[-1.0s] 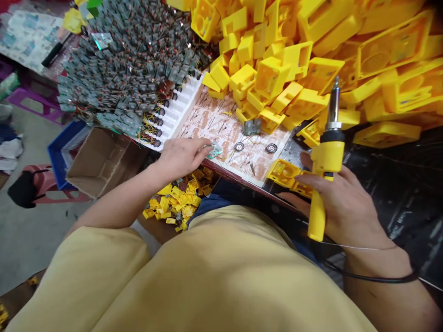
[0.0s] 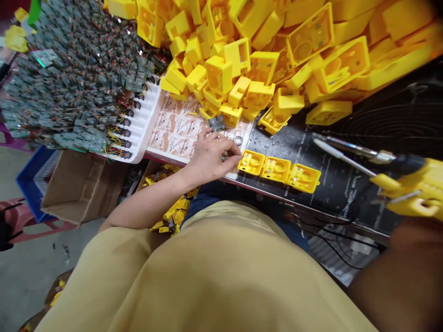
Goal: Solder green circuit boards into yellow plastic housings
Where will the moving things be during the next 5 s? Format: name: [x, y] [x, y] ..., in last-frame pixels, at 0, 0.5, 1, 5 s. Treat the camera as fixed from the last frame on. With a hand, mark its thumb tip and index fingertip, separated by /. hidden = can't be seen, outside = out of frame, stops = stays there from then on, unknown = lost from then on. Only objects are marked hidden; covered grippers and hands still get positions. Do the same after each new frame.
left hand: [238, 157]/[235, 161] [237, 157]/[234, 161] [241, 152]/[238, 156] [211, 129]/[214, 133]

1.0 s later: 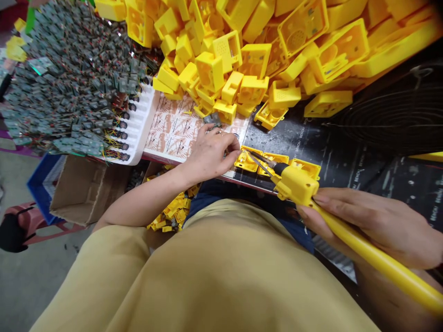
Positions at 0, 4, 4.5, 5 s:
yellow soldering gun: [298, 184] hidden [319, 143] [318, 142]
yellow plastic housing: [306, 170] [306, 170] [295, 177] [291, 174]
green circuit board with speaker: [226, 152] [217, 161] stops
green circuit board with speaker: hidden [216, 119] [207, 122] hidden
left hand: [237, 150]/[234, 153] [206, 127]/[210, 132] [191, 135]/[192, 136] [190, 142]/[187, 141]

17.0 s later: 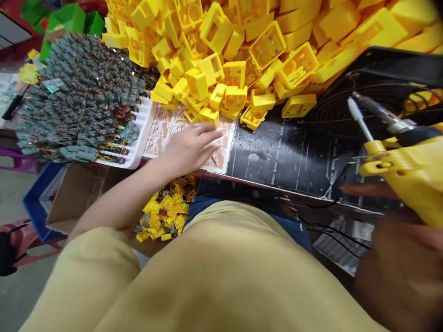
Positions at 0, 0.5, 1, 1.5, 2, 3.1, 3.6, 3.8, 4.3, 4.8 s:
yellow soldering gun: hidden hidden [293, 127] [278, 134] [306, 139] [271, 139] [278, 132] [281, 133] [302, 156] [272, 124]
yellow plastic housing: hidden [256, 141] [229, 154] [235, 159] [241, 163] [244, 159] [248, 158] stops
yellow plastic housing: hidden hidden [263, 144] [260, 156] [263, 169] [259, 168] [264, 166] [267, 164] [267, 164] [258, 164]
yellow plastic housing: hidden hidden hidden hidden hidden [221, 153] [232, 160] [231, 163] stops
left hand: [215, 149]/[220, 138] [243, 151]/[258, 150] [236, 161]/[238, 132] [224, 166]/[232, 148] [233, 164]/[234, 147] [210, 146]/[210, 144] [222, 157]/[213, 164] [211, 161]/[205, 167] [140, 139]/[139, 134] [212, 159]/[205, 147]

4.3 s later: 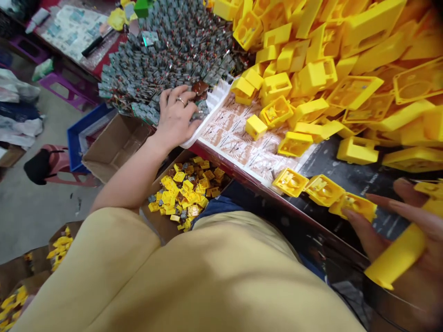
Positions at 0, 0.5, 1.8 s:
yellow soldering gun: [426, 224] [431, 175] outside
yellow plastic housing: [354, 207] [364, 208] hidden
green circuit board with wires: hidden [288, 164] [349, 192]
left hand: [209, 118]/[204, 112] [294, 176]/[288, 158] [356, 170]/[368, 174]
right hand: [333, 212]/[380, 193] [325, 199]/[345, 188] [340, 192]/[430, 198]

